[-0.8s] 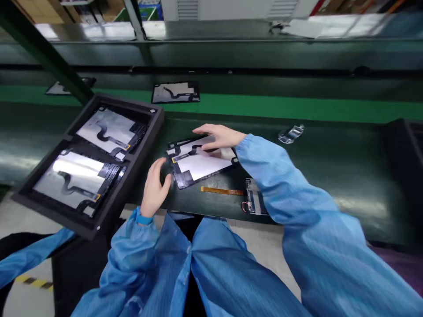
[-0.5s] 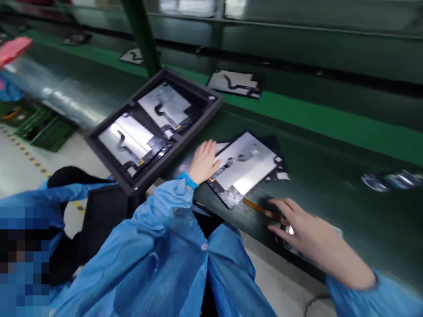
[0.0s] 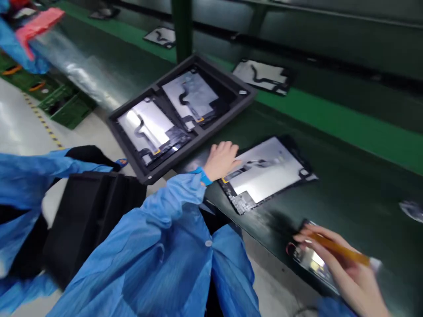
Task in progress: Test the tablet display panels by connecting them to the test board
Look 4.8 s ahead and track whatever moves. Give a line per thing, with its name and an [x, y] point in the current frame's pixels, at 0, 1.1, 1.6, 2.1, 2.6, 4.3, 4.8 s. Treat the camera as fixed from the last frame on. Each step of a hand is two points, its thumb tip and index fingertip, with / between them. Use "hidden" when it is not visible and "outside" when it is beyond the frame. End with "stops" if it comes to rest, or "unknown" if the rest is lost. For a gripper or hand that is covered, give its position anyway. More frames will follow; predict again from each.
tablet display panel: [262, 173] [286, 202] [286, 200] [285, 200] [283, 199] [236, 170] [252, 169]
orange flex cable: [340, 250] [318, 229] [313, 230] [313, 232] [316, 237] [297, 229] [297, 229]
left hand: [241, 160]/[235, 152] [296, 201]/[282, 215] [295, 217]/[295, 221] [294, 218]/[294, 224] [293, 223]/[292, 228] [262, 191]/[256, 185] [230, 171]/[247, 171]
right hand: [309, 240]/[302, 228] [316, 230]/[306, 230] [307, 226]/[301, 229] [307, 226]/[302, 229] [302, 226]/[297, 229] [283, 241]/[251, 226] [351, 253]/[337, 242]

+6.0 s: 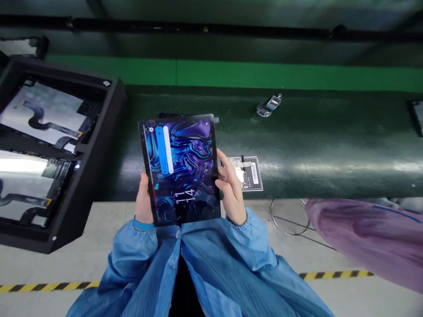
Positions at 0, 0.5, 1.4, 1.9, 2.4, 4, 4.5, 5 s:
tablet display panel: [180, 170] [185, 173] [197, 181] [200, 180] [203, 183] [213, 172] [223, 162] [215, 199]
clear protective film: [180, 170] [185, 173] [197, 181] [197, 177] [206, 195] [213, 137] [223, 130] [207, 143]
left hand: [144, 170]/[159, 161] [147, 173]/[163, 166] [160, 177]/[174, 176] [160, 179]/[176, 180] [156, 180]/[173, 182] unknown
right hand: [213, 178]/[215, 150] [219, 168]/[221, 147] [239, 143]/[245, 123] [228, 225]/[237, 225] [260, 237]/[265, 235] [247, 126]/[236, 113] [250, 127]/[240, 116] [252, 122]/[236, 117]

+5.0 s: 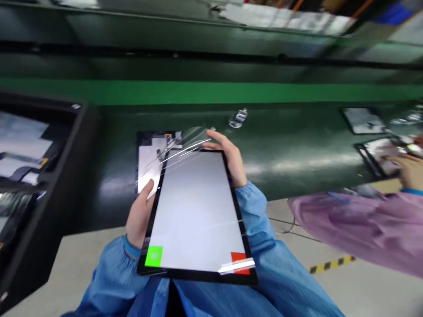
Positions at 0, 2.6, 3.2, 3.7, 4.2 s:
tablet display panel: [196, 214] [180, 195] [165, 195] [178, 193] [174, 194]
clear protective film: [185, 158] [178, 196] [165, 195] [178, 192] [174, 194]
left hand: [158, 182]/[168, 176] [146, 194]/[155, 191] [126, 196]/[134, 195] [145, 192]/[154, 185] [140, 195]/[147, 191]
right hand: [221, 137]/[208, 132] [169, 219]/[162, 191] [230, 171]/[224, 170] [170, 214]/[164, 180] [228, 170]/[221, 167]

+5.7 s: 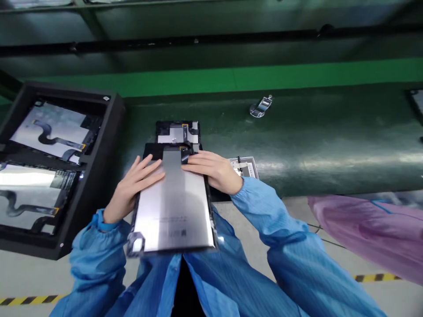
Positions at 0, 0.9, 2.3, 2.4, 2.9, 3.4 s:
tablet display panel: [173, 200] [171, 195] [175, 176] [175, 175] [163, 182] [172, 80]
left hand: [150, 182]/[163, 174] [155, 189]/[169, 180] [193, 177]/[192, 184] [187, 174]/[190, 178] [151, 211]/[164, 199] [160, 188]/[157, 167]
right hand: [198, 167]/[182, 168] [197, 147]/[189, 145] [200, 173]/[203, 180] [203, 167]/[204, 174] [213, 161]/[213, 183] [201, 80]/[202, 90]

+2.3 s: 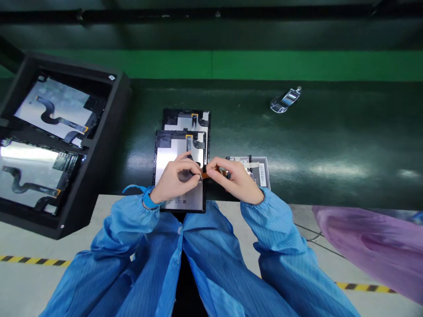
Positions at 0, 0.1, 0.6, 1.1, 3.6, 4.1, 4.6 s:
tablet display panel: [180, 171] [180, 170] [167, 175] [186, 57] hidden [155, 65] [155, 65]
tablet display panel: [186, 122] [186, 122] [186, 122] [186, 122] hidden [190, 165] [190, 163]
orange flex cable: [206, 174] [206, 170] [212, 172] [200, 172] [247, 166] [214, 167] [208, 169]
left hand: [199, 173]/[197, 180] [193, 169]/[195, 174] [151, 205]/[165, 195] [163, 180]/[160, 159] unknown
right hand: [207, 170]/[209, 177] [211, 163]/[212, 171] [223, 159]/[220, 183] [219, 61]/[218, 75] [237, 171]/[230, 166] [216, 168]/[212, 169] [210, 170]/[205, 172]

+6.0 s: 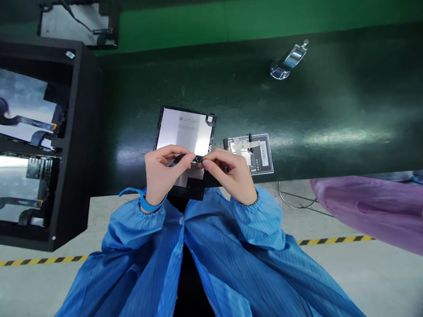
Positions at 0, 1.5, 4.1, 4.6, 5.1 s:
tablet display panel: [184, 151] [182, 152] [190, 155] [188, 152] [199, 163]
orange flex cable: [206, 161] [209, 177] hidden hidden hidden
clear protective film: hidden hidden [190, 155] [188, 152] [199, 163]
left hand: [195, 154]/[191, 155] [206, 176]/[206, 180] [151, 165]/[150, 174] unknown
right hand: [203, 159]/[199, 168] [205, 174]/[209, 184] [227, 167]/[233, 121] [219, 167]/[239, 121] [266, 116]/[258, 110]

